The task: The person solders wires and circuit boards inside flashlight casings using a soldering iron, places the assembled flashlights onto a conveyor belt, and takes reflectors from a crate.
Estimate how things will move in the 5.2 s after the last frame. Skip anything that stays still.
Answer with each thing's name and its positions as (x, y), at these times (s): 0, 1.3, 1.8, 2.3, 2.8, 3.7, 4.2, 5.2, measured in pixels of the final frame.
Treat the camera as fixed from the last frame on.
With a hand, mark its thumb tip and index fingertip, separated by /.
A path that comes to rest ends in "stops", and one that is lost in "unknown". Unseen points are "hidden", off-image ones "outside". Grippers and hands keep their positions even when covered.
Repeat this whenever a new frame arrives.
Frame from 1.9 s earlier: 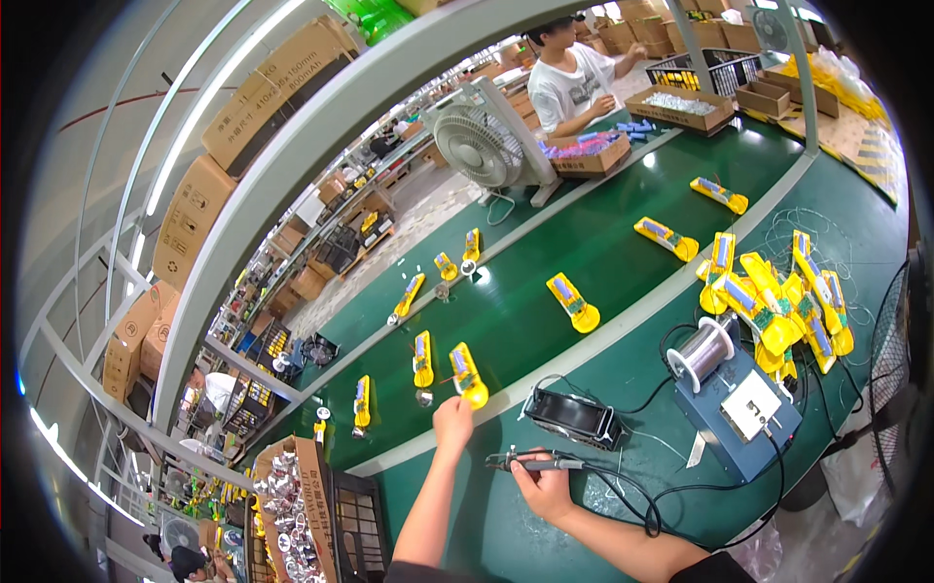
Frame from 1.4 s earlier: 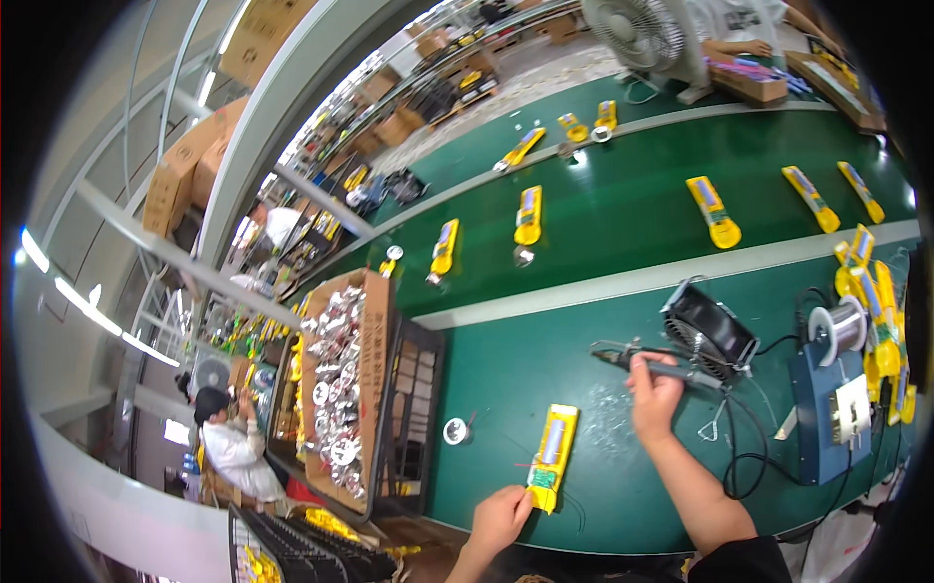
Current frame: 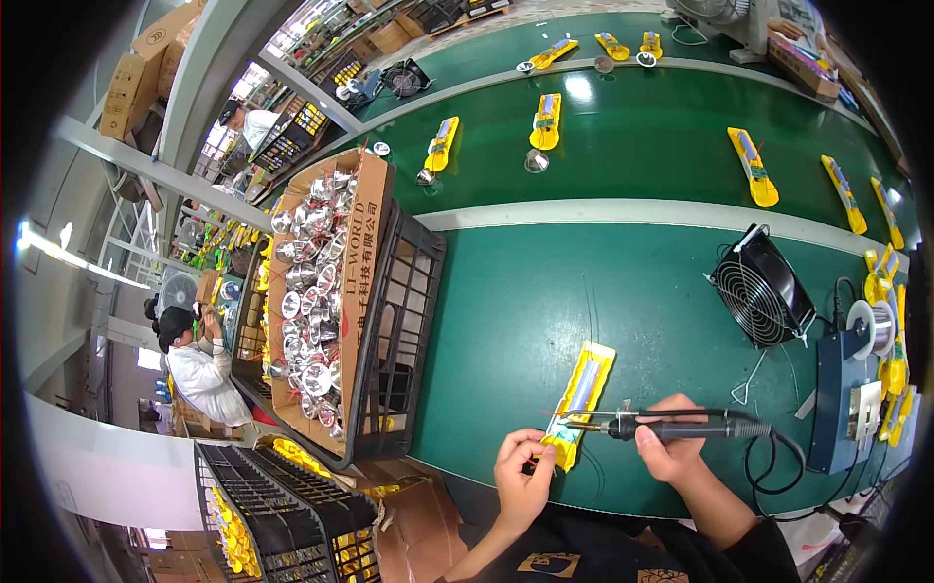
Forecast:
soldering iron: (668, 429) (658, 433) (659, 433) (670, 428) (672, 423) (666, 431) (665, 432) (696, 399)
left hand: (552, 447)/(549, 452) (554, 448)/(550, 454) (555, 448)/(552, 454) (554, 448)/(551, 454) (546, 467)/(544, 462) (563, 458)/(566, 454) stops
right hand: (641, 424)/(648, 419) (619, 436)/(630, 427) (620, 435)/(629, 427) (631, 428)/(640, 421) (636, 423)/(644, 415) (626, 434)/(636, 426) (626, 436)/(635, 428) (675, 395)/(678, 384)

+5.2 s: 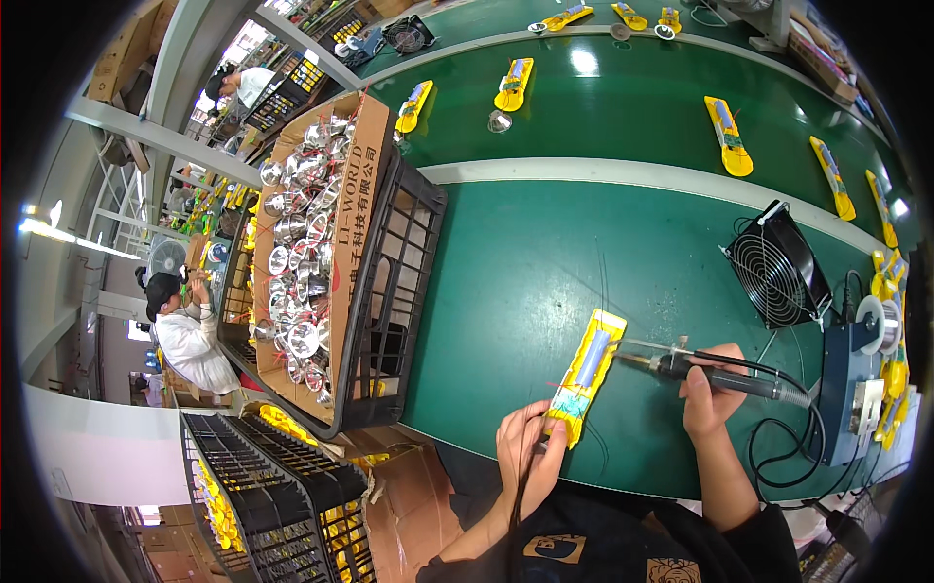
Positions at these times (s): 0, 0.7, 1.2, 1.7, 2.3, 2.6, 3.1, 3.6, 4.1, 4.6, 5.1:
soldering iron: (712, 376) (729, 322) (708, 323) (705, 307) (721, 293) (724, 291) (708, 290) (703, 285) (730, 301) stops
yellow flashlight casing: (587, 376) (569, 171) (570, 80) stops
yellow flashlight casing: (728, 136) (728, 136) (728, 136) (698, 128) (596, 194) (569, 367) (554, 384) stops
bunch of silver reflectors: hidden hidden hidden hidden hidden hidden (330, 302) (314, 282) (410, 292) (471, 311) (486, 305)
left hand: (561, 427)/(556, 426) (584, 209)/(550, 205) (665, 105)/(648, 97) (713, 148)/(668, 120) (600, 222)/(570, 202) (570, 384)/(543, 359) (341, 333)/(299, 288) (314, 305)/(291, 278) (398, 342)/(357, 301) (473, 350)/(419, 308) (460, 282)/(454, 279)
right hand: (691, 371)/(695, 360) (707, 303)/(711, 300) (685, 301)/(689, 299) (686, 293)/(688, 289) (710, 279)/(710, 281) (715, 278)/(714, 285) (713, 286)/(712, 297) (709, 282)/(707, 291) (713, 285)/(710, 293) (717, 293)/(717, 296) (720, 291)/(718, 294)

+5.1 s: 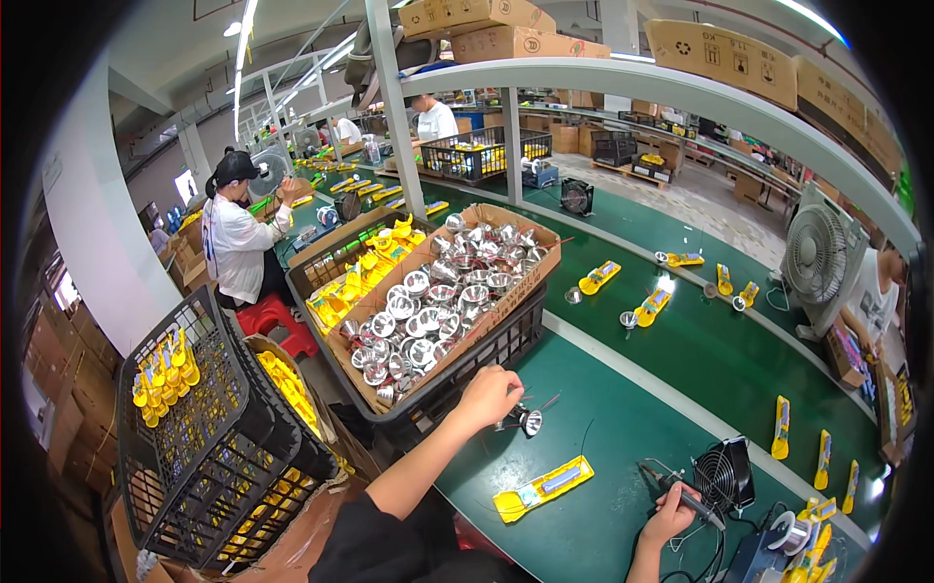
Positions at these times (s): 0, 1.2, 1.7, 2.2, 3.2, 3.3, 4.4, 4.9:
soldering iron: (683, 496) (675, 522) (602, 549) stops
left hand: (520, 392)/(515, 387) (517, 503)/(512, 503) (520, 511)/(514, 514) (521, 509)/(515, 512) unknown
right hand: (679, 482)/(676, 486) (680, 513)/(682, 509) (583, 546)/(603, 540) (577, 543)/(599, 535) (575, 540)/(594, 534) (576, 540)/(595, 533) (578, 539)/(591, 537) (579, 540)/(597, 533)

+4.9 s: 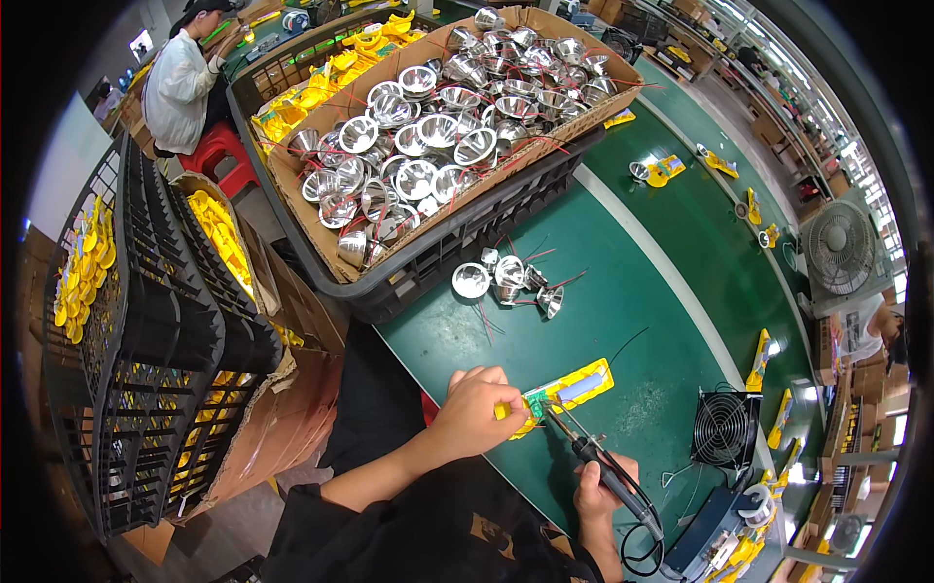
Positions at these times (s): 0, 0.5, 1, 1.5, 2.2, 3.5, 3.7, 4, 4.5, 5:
silver reflector with wires: (501, 412) (502, 412) (502, 412) (503, 411) (490, 431) (494, 422) stops
right hand: (583, 461)/(601, 454) (579, 462)/(600, 454) (579, 461)/(596, 454) (582, 464)/(601, 455) (598, 471)/(615, 462) (591, 464)/(585, 472) stops

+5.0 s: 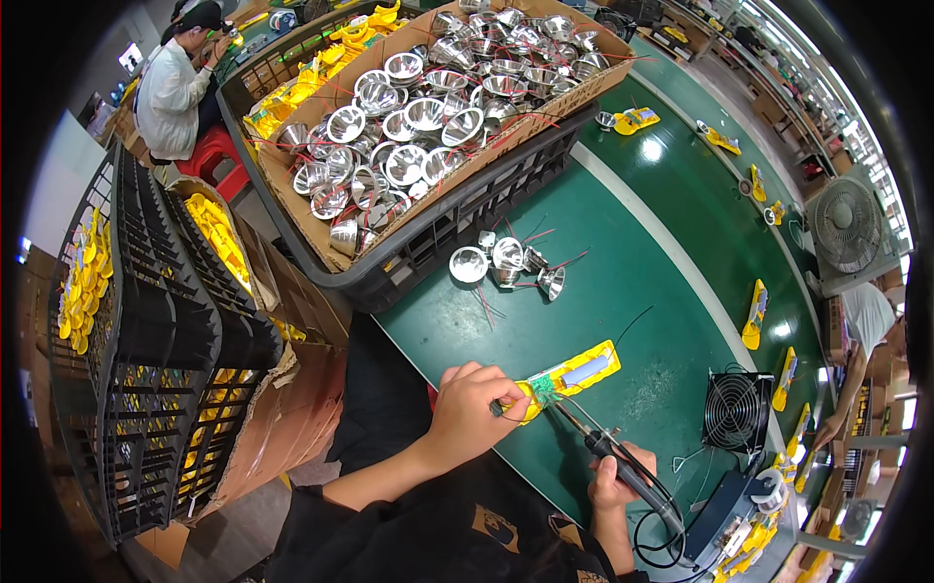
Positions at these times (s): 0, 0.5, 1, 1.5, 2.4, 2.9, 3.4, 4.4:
soldering iron: (623, 466) (683, 464) (739, 387) (706, 377) (685, 375) (692, 365) (698, 368) (706, 366)
yellow flashlight casing: (563, 380) (564, 379) (558, 377) (539, 377) (678, 179) (672, 165) stops
yellow flashlight casing: (754, 313) (754, 313) (754, 313) (754, 313) (754, 313) (754, 313) (669, 356) (580, 356)
silver reflector with wires: (498, 408) (498, 407) (493, 409) hidden hidden (651, 175) stops
left hand: (522, 399)/(514, 400) (522, 399)/(515, 401) (520, 401)/(515, 399) (517, 418)/(517, 382) (709, 210)/(711, 171) (723, 284)/(715, 280) (563, 350)/(546, 350) (561, 246)/(553, 229)
right hand: (603, 454)/(599, 459) (686, 468)/(689, 452) (747, 374)/(736, 378) (709, 361)/(703, 362) (684, 349)/(685, 351) (691, 344)/(688, 344) (698, 344)/(694, 345) (708, 345)/(699, 345)

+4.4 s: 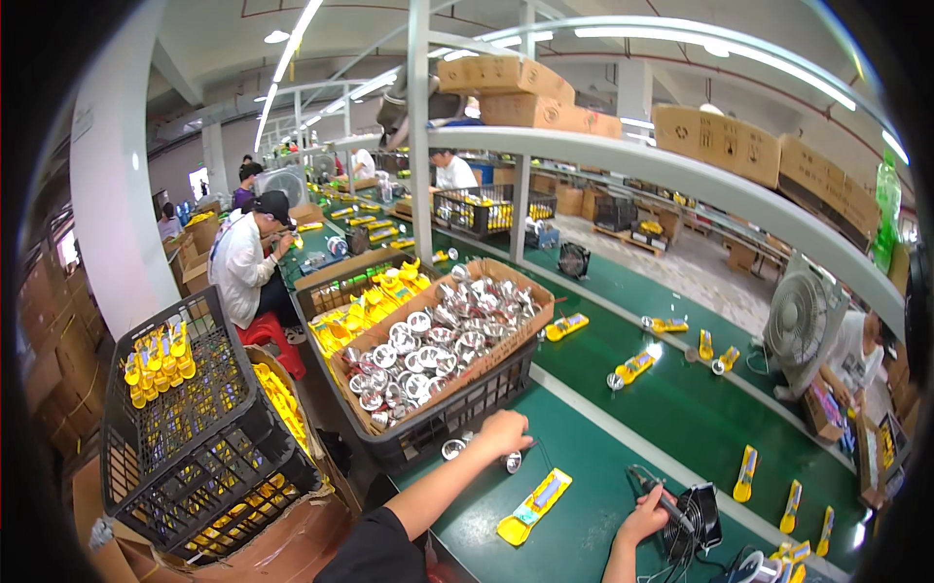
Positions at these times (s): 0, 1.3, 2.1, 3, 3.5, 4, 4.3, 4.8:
soldering iron: (664, 503) (664, 500) (673, 518) (659, 533) (626, 503) (608, 529) (602, 535) (602, 536)
silver reflector with wires: (512, 461) (521, 464) (479, 491) (476, 539) (485, 537) (494, 536) stops
left hand: (528, 440)/(523, 430) (518, 471)/(520, 462) (500, 490)/(497, 487) (497, 533)/(490, 536) (525, 542)/(521, 540) (510, 531)/(506, 532) stops
right hand: (660, 486)/(655, 489) (658, 484)/(654, 488) (670, 502)/(667, 507) (660, 523)/(662, 523) (620, 498)/(626, 493) (599, 520)/(604, 517) (590, 527)/(597, 527) (588, 528)/(597, 527)

